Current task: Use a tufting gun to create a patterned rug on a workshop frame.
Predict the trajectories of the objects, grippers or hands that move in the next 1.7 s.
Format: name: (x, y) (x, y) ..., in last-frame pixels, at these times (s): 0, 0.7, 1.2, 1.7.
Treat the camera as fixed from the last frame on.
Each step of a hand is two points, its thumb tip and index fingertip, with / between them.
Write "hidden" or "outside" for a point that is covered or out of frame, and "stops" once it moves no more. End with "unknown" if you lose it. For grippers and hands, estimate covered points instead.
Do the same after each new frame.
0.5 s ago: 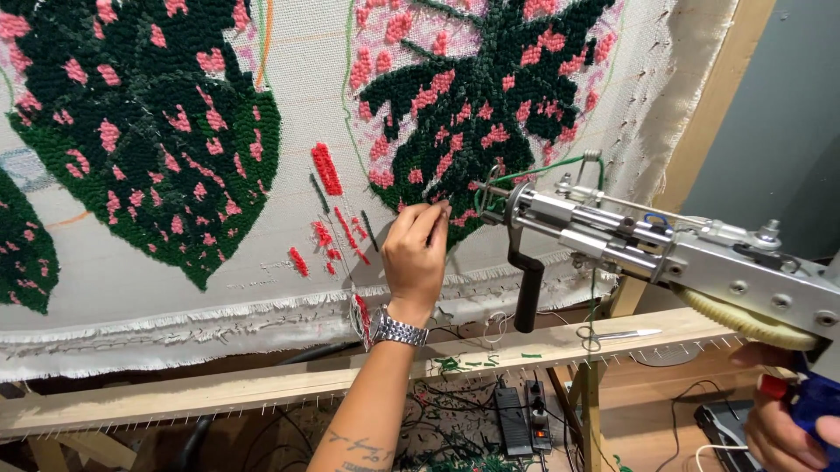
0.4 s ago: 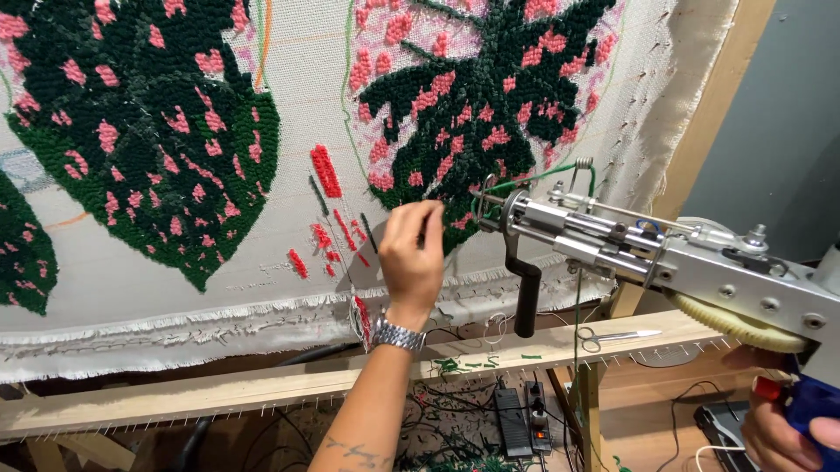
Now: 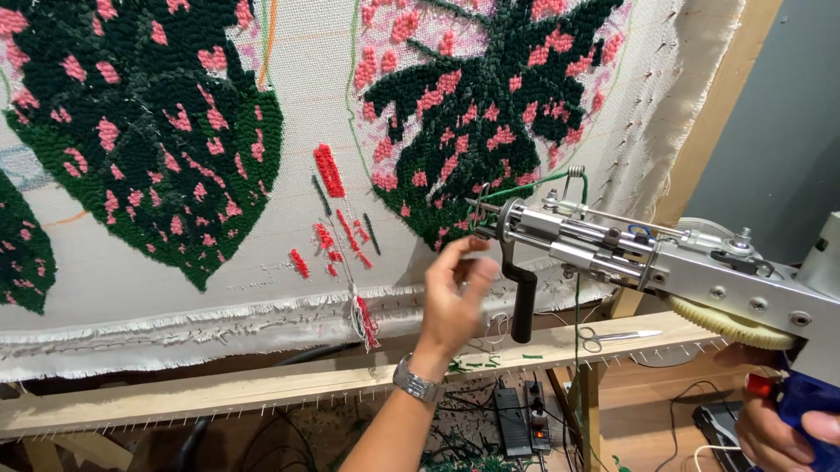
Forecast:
silver tufting gun: (698, 278) (692, 301) (690, 306) (717, 301)
green yarn strand: (522, 186) (513, 207) (513, 211) (524, 204)
left hand: (483, 259)/(484, 245) (484, 248)/(477, 239) (479, 247)/(477, 244) (452, 244)/(454, 254)
right hand: (818, 409)/(720, 356) (805, 422)/(714, 377) (801, 437)/(710, 380) (807, 414)/(720, 375)

